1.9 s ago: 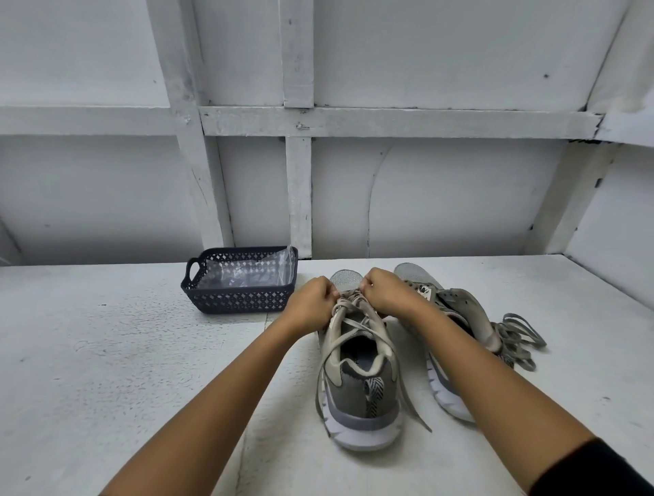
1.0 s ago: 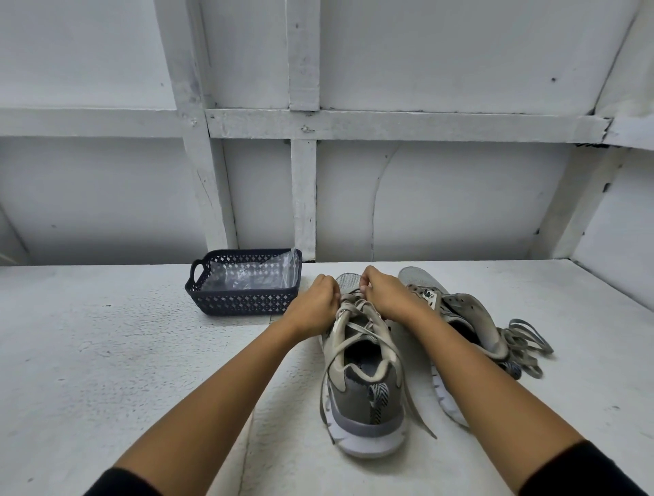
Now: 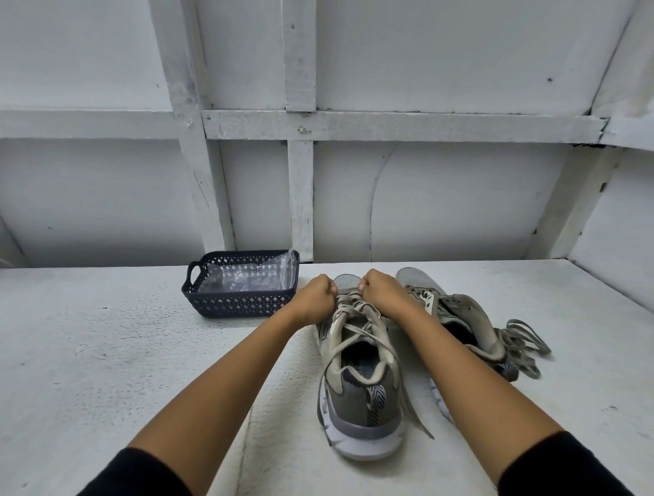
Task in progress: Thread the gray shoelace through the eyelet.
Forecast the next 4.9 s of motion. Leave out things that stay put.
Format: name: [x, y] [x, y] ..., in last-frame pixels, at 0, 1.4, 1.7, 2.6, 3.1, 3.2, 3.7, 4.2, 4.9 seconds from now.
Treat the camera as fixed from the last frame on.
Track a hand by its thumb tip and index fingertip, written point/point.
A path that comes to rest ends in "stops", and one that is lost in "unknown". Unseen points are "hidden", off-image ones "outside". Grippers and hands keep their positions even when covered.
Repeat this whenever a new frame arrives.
left hand: [331, 288]/[334, 292] [353, 297]/[347, 304] [329, 298]/[334, 308] [327, 301]/[330, 318] [346, 297]/[349, 306] [351, 300]/[349, 309] [348, 301]/[348, 311] [343, 303]/[350, 316] [326, 315]/[334, 323]
right hand: [364, 287]/[362, 291] [352, 298]/[355, 305] [379, 305]/[374, 306] [378, 299]/[385, 305] [359, 295]/[359, 304] [359, 297]/[360, 309] [373, 305]/[369, 311] [368, 301]/[366, 312] [376, 297]/[378, 301]

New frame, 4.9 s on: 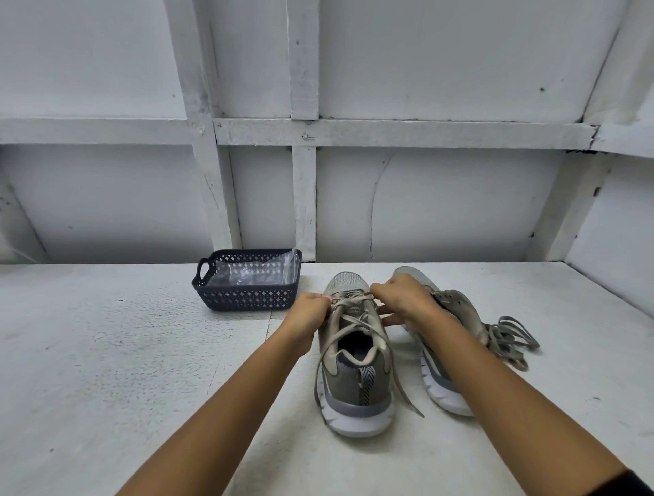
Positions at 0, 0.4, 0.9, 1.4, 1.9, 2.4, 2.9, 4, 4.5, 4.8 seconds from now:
left hand: [325, 308]/[332, 314] [335, 298]/[342, 302] [349, 296]/[349, 298] [340, 303]/[340, 311] [333, 295]/[335, 305] [334, 293]/[335, 295] [349, 297]/[352, 298] [321, 315]/[308, 305] [358, 329]/[349, 324] [351, 321]/[342, 330]
right hand: [372, 291]/[374, 295] [370, 293]/[372, 296] [359, 292]/[358, 299] [369, 295]/[363, 305] [370, 285]/[372, 304] [376, 289]/[373, 294] [362, 291]/[356, 294] [385, 315]/[394, 305] [354, 321]/[361, 318] [369, 319]/[371, 323]

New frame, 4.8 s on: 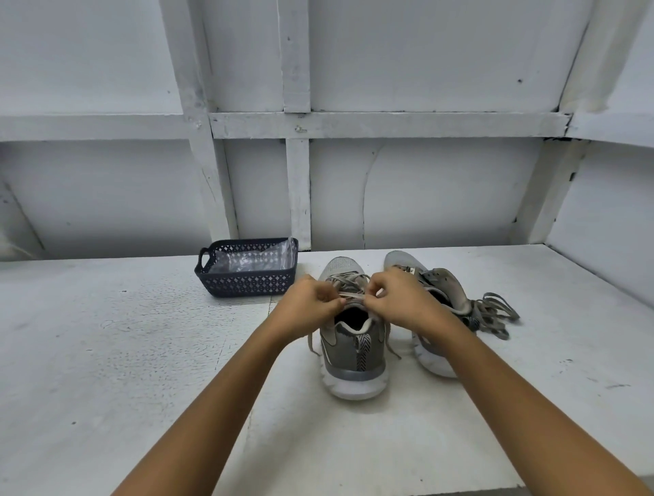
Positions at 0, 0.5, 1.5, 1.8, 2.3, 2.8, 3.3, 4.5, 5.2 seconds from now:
threaded gray shoelace: [349, 290] [348, 285] [350, 278] [350, 278] [352, 281] [353, 269] [347, 271] [349, 263] [349, 270]
left hand: [346, 297]/[339, 306] [344, 284]/[343, 281] [338, 291]/[337, 283] [341, 296]/[346, 293] [336, 279]/[337, 274] [350, 269]/[340, 280] [348, 265]/[344, 277] [337, 263]/[337, 262] [344, 268]/[350, 262]
right hand: [363, 295]/[365, 299] [354, 304]/[352, 298] [359, 282]/[364, 289] [359, 285]/[363, 290] [369, 276]/[369, 276] [354, 242]/[356, 260] [347, 273]/[352, 274] [377, 246]/[370, 248] [348, 269]/[344, 273]

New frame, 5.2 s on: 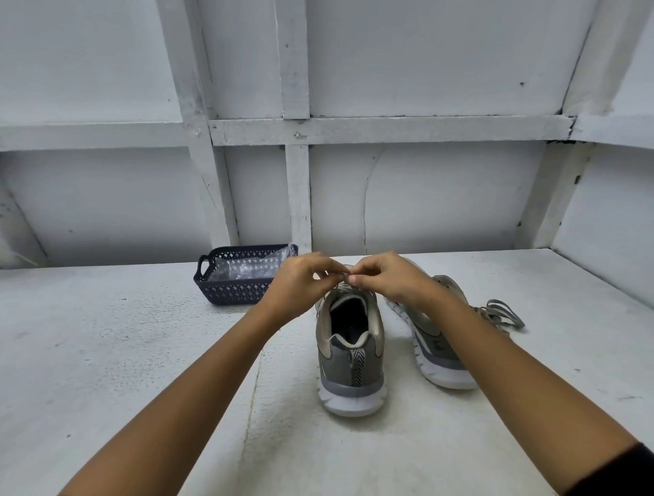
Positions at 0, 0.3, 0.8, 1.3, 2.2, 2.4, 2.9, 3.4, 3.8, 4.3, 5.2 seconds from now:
gray sneaker with laces: [350, 346] [350, 346] [350, 346] [350, 346] [350, 346] [350, 346] [350, 346] [350, 346] [350, 346] [350, 346] [340, 290]
threaded gray shoelace: [347, 278] [349, 285] [350, 280] [349, 277] [354, 279] [354, 281] [347, 280] [348, 287] [349, 288] [347, 299] [334, 258]
left hand: [343, 276]/[349, 270] [326, 287]/[329, 282] [330, 257]/[341, 269] [348, 280]/[346, 275] [350, 279]/[350, 276] [343, 269]/[337, 278] [343, 266]/[349, 275] [308, 272]/[316, 284] [321, 274]/[328, 287] [339, 297]/[338, 298] [317, 264]/[328, 271]
right hand: [347, 277]/[343, 281] [372, 276]/[374, 284] [364, 256]/[361, 266] [356, 279]/[351, 269] [355, 268]/[357, 274] [359, 248]/[365, 274] [353, 276]/[353, 282] [379, 284]/[379, 291] [373, 285]/[368, 281] [353, 304]/[362, 306] [353, 250]/[348, 267]

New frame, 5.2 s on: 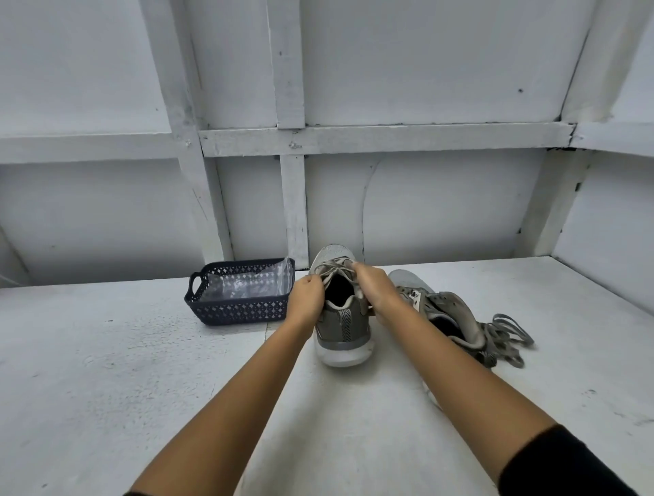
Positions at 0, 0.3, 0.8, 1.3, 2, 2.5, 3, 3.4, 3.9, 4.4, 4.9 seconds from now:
gray sneaker without laces: [448, 328] [448, 328] [448, 328] [456, 344] [451, 351] stops
loose gray shoelace: [506, 339] [506, 339] [506, 339] [506, 339] [489, 341] [485, 281] [454, 250] [446, 276] [434, 230] [421, 208] [385, 284]
left hand: [315, 281]/[328, 289] [316, 279]/[326, 289] [368, 262]/[371, 247] [424, 299]/[413, 295] [427, 282]/[419, 283] [442, 250]/[449, 252] [417, 233]/[428, 240] [385, 227]/[398, 241] [399, 198]/[409, 217] [318, 191]/[337, 206] [369, 225]/[377, 237]
right hand: [353, 265]/[348, 284] [358, 260]/[348, 277] [393, 251]/[391, 244] [446, 298]/[443, 294] [483, 313]/[474, 306] [491, 263]/[495, 268] [481, 241]/[479, 249] [493, 255]/[492, 260] [431, 237]/[435, 253] [494, 226]/[487, 246] [466, 321]/[464, 325]

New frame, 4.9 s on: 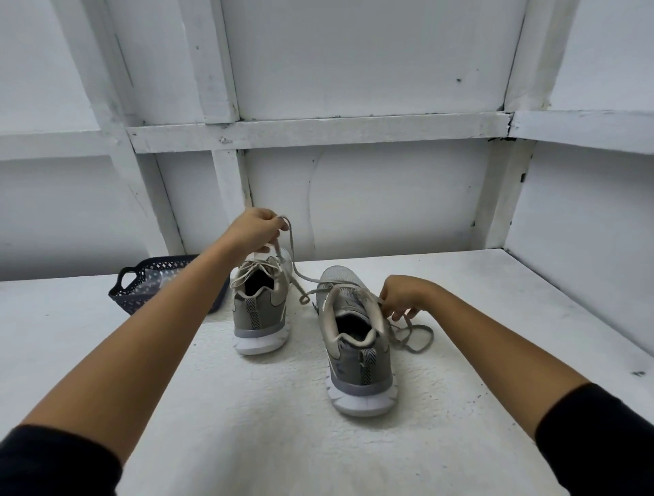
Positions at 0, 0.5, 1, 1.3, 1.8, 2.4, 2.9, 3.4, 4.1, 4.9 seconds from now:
loose gray shoelace: [307, 278] [379, 256] [361, 236] [368, 245] [330, 243] [357, 251] [332, 255] [330, 257] [334, 272] [337, 268]
left hand: [280, 219]/[288, 231] [320, 228]/[317, 217] [326, 238]/[330, 242] [338, 251]/[360, 242] [333, 206]/[338, 213] [348, 237]/[360, 254] [329, 228]/[340, 232] [313, 246]/[326, 241] [319, 266]/[312, 261] [321, 273]/[317, 270]
right hand: [385, 315]/[386, 319] [367, 251]/[371, 256] [372, 202]/[369, 217] [366, 184]/[357, 181] [359, 216]/[337, 240] [369, 200]/[363, 202] [355, 250]/[342, 259] [352, 247]/[355, 247] [352, 273]/[355, 273] [361, 276]/[361, 278]

